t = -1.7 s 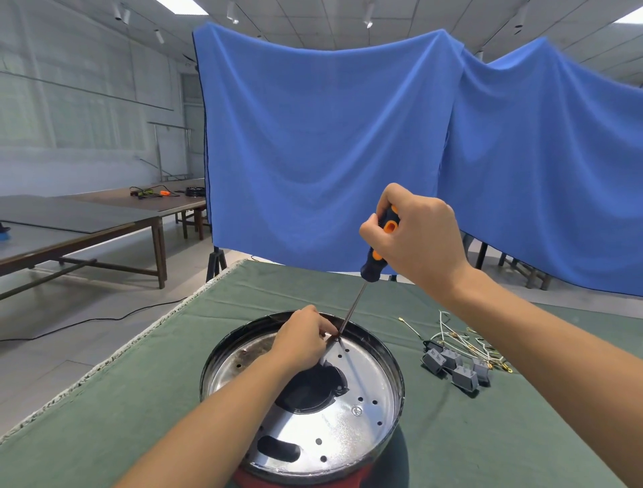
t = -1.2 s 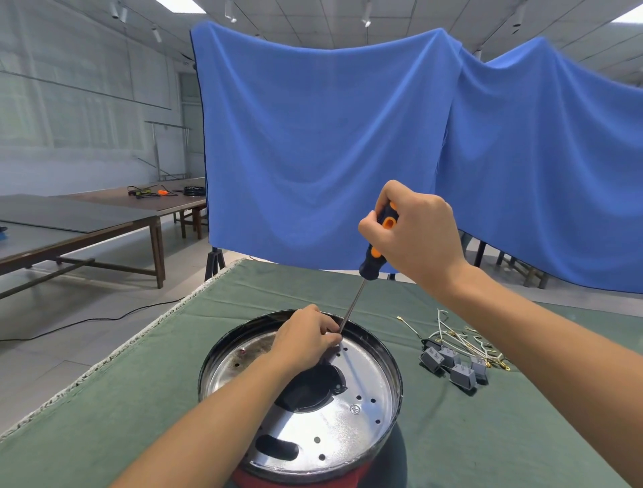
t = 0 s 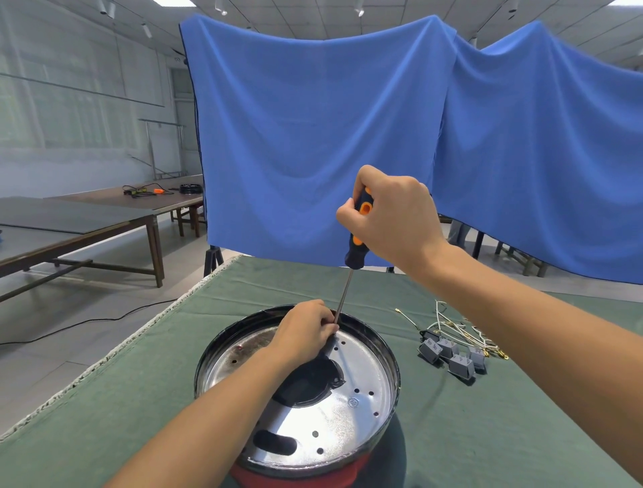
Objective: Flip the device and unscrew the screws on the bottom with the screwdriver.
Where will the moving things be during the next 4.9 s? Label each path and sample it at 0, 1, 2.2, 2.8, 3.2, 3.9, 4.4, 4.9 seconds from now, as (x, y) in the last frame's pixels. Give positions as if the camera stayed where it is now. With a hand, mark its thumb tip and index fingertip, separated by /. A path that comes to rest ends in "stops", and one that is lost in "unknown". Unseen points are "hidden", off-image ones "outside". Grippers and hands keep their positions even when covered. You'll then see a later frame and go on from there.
black and orange screwdriver: (353, 265) (345, 243) (336, 250) (341, 246) (340, 248) (345, 248) stops
left hand: (337, 319)/(332, 324) (306, 325)/(329, 325) (323, 330)/(331, 329) (320, 329)/(328, 328) (319, 329)/(326, 327) (316, 324)/(328, 321) (318, 325)/(333, 321) (329, 327)/(335, 322)
right hand: (352, 200)/(365, 201) (344, 183)/(352, 184) (329, 200)/(340, 206) (344, 192)/(350, 206) (336, 193)/(346, 202) (339, 188)/(350, 196) (323, 204)/(335, 196) (333, 181)/(345, 193)

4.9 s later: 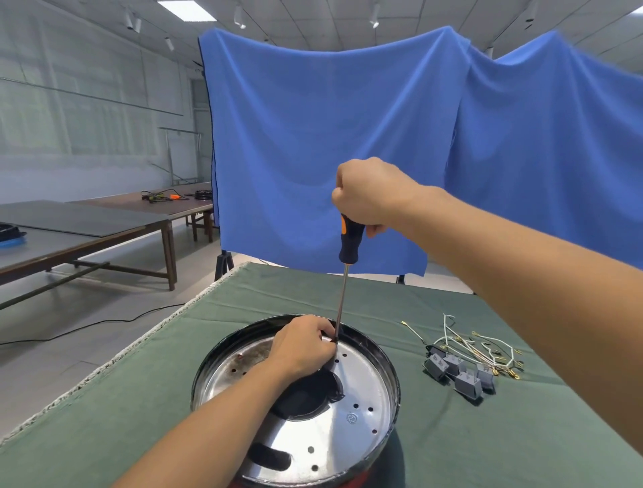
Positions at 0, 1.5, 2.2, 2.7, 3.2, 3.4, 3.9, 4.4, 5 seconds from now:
black and orange screwdriver: (348, 261) (427, 338) (450, 406) (463, 413) (480, 423) stops
round metal plate with black rim: (296, 399) (296, 399) (296, 399) (296, 399) (296, 399) (296, 399) (296, 399) (296, 399) (283, 396)
small dark screw: (336, 343) (325, 322) (361, 340) (394, 357) (391, 372) (389, 374) (383, 420) stops
left hand: (332, 339)/(338, 334) (324, 317)/(321, 315) (353, 327)/(361, 332) (392, 348)/(391, 350) (385, 344)/(396, 361) (371, 357)/(390, 354) (369, 354)/(387, 352) (350, 355)/(354, 361) (339, 358)/(331, 357)
right hand: (336, 193)/(349, 204) (442, 348)/(456, 345) (443, 402)/(458, 405) (398, 359)/(393, 353) (394, 355)/(394, 362) (390, 357)/(392, 364) (395, 365)/(400, 378) (387, 367)/(383, 369) (391, 364)/(385, 364)

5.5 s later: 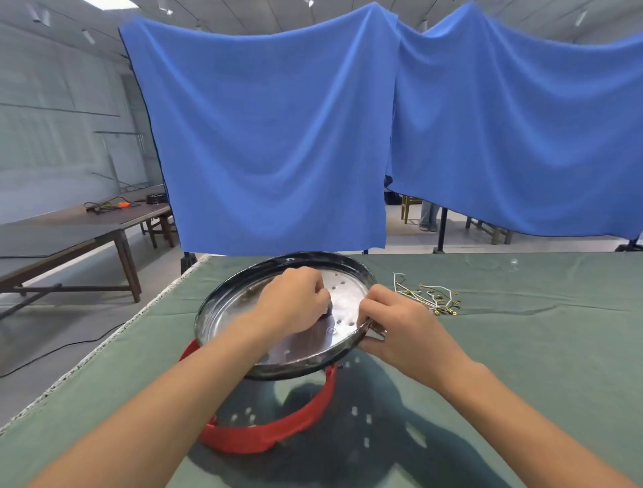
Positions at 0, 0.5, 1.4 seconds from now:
round metal plate with black rim: (286, 315) (382, 293) (387, 290)
red plastic ring base: (258, 387) (255, 376) (242, 315)
left hand: (319, 287)/(318, 296) (344, 361)/(318, 363) (292, 330)/(281, 323)
right hand: (355, 342)/(367, 329) (402, 331)/(426, 328) (384, 322)/(401, 304)

